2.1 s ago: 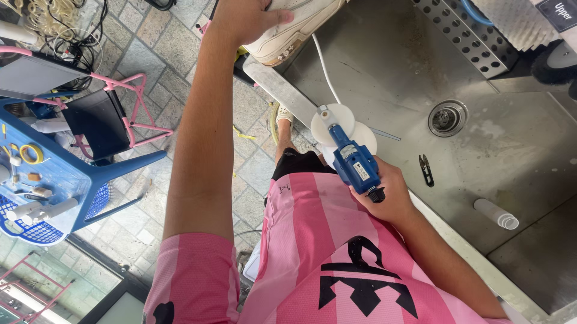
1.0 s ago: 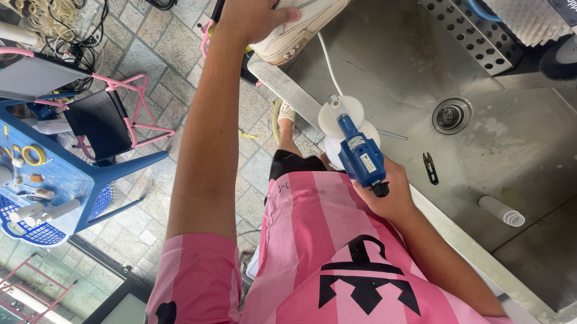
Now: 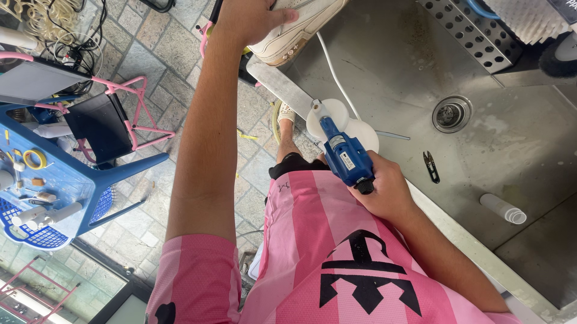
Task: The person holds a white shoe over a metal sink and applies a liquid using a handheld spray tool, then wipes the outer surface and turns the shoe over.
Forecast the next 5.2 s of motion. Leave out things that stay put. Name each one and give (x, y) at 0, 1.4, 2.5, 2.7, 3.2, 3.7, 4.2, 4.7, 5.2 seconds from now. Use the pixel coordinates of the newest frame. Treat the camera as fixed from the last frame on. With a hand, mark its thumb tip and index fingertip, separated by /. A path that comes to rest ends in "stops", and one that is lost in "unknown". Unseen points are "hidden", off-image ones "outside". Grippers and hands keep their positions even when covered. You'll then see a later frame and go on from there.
white sneaker: (296, 24) (297, 22) outside outside outside outside outside outside outside
blue spray gun with white bottle: (343, 149) (346, 150) (368, 152) (369, 148) (362, 155) (360, 151) (364, 147) (370, 144) (358, 143)
left hand: (296, 16)/(278, 7) (296, 15)/(277, 10) (303, 39)/(275, 27) (312, 40)/(279, 31) (333, 31)/(309, 36) (323, 21)/(295, 12) (322, 30)/(296, 25) (316, 31)/(295, 26) (315, 30)/(296, 26)
right hand: (350, 183)/(356, 168) (349, 183)/(355, 169) (362, 181)/(369, 168) (365, 183)/(369, 169) (357, 186)/(364, 170) (359, 186)/(366, 167) (359, 181)/(367, 159) (368, 180)/(376, 157) (361, 180)/(369, 163)

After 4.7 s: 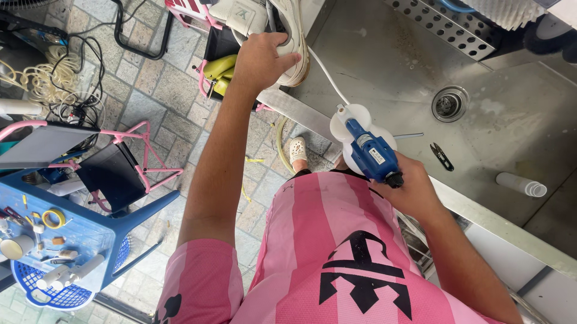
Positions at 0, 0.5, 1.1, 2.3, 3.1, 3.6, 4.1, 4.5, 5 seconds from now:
white sneaker: (269, 24) (263, 24) (263, 24) (263, 15) (263, 14) (259, 17) (245, 52) stops
blue spray gun with white bottle: (367, 148) (356, 150) (350, 149) (361, 137) (351, 146) (356, 147) (353, 140) (354, 137) (348, 140)
left hand: (298, 57)/(278, 57) (297, 56)/(279, 57) (298, 55)/(282, 52) (307, 59)/(295, 46) (313, 51)/(299, 44) (295, 71)/(280, 56) (306, 51)/(283, 49) stops
right hand: (373, 183)/(376, 160) (366, 185)/(371, 167) (362, 185)/(367, 165) (366, 173)/(367, 157) (360, 181)/(363, 162) (364, 180)/(365, 162) (357, 174)/(358, 155) (357, 172)/(359, 156) (353, 176)/(358, 161)

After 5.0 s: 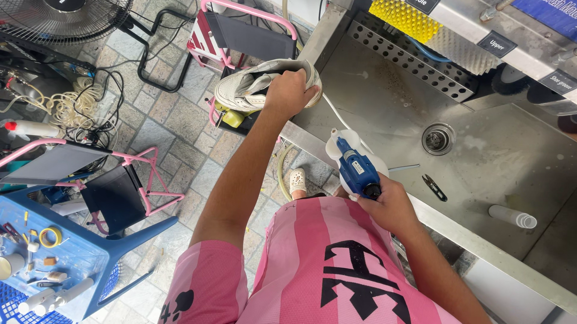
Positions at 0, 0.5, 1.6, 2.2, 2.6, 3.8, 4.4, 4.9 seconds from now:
white sneaker: (265, 85) (265, 89) (267, 86) (276, 99) (275, 97) (280, 97) stops
blue spray gun with white bottle: (354, 166) (353, 170) (361, 173) (379, 166) (373, 162) (363, 160) (361, 162) (351, 166)
left hand: (318, 89)/(300, 87) (319, 80)/(303, 80) (308, 102)/(299, 86) (288, 95)/(275, 86) (290, 87)/(286, 79) (297, 93)/(291, 85) stops
right hand: (359, 199)/(363, 186) (360, 202)/(362, 186) (366, 205)/(369, 188) (380, 201)/(384, 189) (377, 197)/(378, 177) (369, 194)/(371, 175) (364, 196)/(366, 175) (357, 200)/(358, 181)

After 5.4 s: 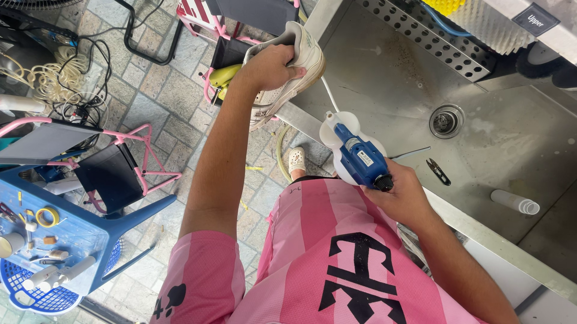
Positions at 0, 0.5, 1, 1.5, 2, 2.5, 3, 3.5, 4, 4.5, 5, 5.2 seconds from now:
white sneaker: (283, 74) (278, 74) (279, 74) (277, 90) (279, 78) (279, 79) (278, 79) (273, 73) (314, 82) (330, 91) stops
blue spray gun with white bottle: (357, 152) (377, 154) (376, 162) (380, 161) (378, 149) (372, 151) (369, 152) (376, 165) (396, 169) (393, 174) stops
left hand: (304, 72)/(296, 63) (292, 71)/(283, 62) (308, 87)/(303, 62) (318, 92)/(316, 80) (330, 71)/(310, 66) (329, 74)/(316, 64) (326, 73)/(314, 65) (276, 53)/(266, 74) (314, 85)/(322, 84) (327, 99)/(332, 105) (325, 107)/(331, 108) (326, 105)/(333, 109)
right hand: (362, 188)/(365, 166) (376, 189)/(380, 177) (380, 196)/(381, 180) (382, 195)/(385, 181) (378, 185)/(383, 175) (375, 186)/(378, 165) (373, 187)/(377, 165) (379, 195)/(380, 180) (391, 201)/(390, 189) (385, 202)/(383, 188) stops

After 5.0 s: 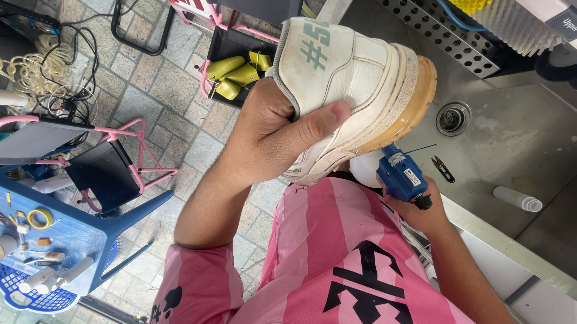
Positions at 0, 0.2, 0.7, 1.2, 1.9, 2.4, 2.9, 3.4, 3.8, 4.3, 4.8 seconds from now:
white sneaker: (348, 97) (347, 99) (315, 77) (307, 69) (288, 49) (287, 64) stops
blue spray gun with white bottle: (395, 168) (395, 170) (396, 161) (382, 161) (385, 156) (383, 163) (376, 156) (370, 157) (371, 158) (370, 159) (377, 153)
left hand: (341, 115)/(345, 114) (342, 113)/(347, 114) (328, 30)/(308, 56) (322, 66)/(302, 29) (303, 69)/(296, 22) (299, 58)/(296, 25) (305, 59)/(300, 35) (305, 56)/(298, 36) stops
right hand: (387, 198)/(387, 186) (386, 198)/(386, 182) (387, 194)/(388, 182) (381, 193)/(386, 175) (385, 189)/(387, 171) (390, 196)/(389, 178) (383, 192)/(383, 170) (378, 192)/(379, 174) (379, 193)/(380, 175) (377, 194)/(377, 176) (379, 189)/(381, 170)

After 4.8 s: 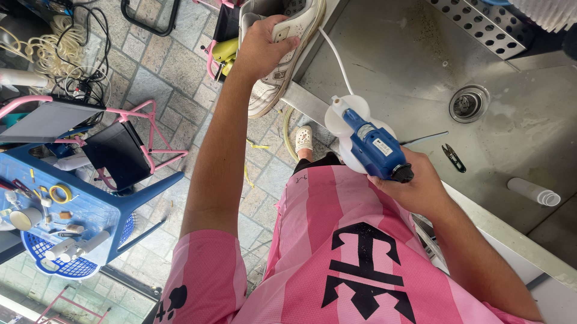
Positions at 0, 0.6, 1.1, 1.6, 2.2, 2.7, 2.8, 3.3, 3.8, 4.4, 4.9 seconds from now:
blue spray gun with white bottle: (370, 142) (373, 147) (373, 143) (368, 145) (369, 144) (360, 149) (359, 151) (363, 148) (358, 151) (361, 156) (367, 162)
left hand: (299, 39)/(291, 21) (288, 44)/(282, 29) (290, 44)/(281, 30) (292, 43)/(282, 30) (292, 43)/(279, 28) (293, 45)/(281, 33) (295, 43)/(279, 29) (294, 43)/(283, 29) (294, 43)/(284, 29) (287, 37)/(280, 22) (310, 44)/(311, 20)
right hand: (370, 180)/(374, 161) (376, 182)/(379, 161) (372, 179)/(378, 165) (369, 180)/(373, 162) (369, 179)/(373, 161) (365, 184)/(367, 166) (365, 187)/(366, 168) (366, 182)/(368, 160) (366, 187)/(368, 164) (368, 191)/(372, 172) (375, 194)/(377, 179)

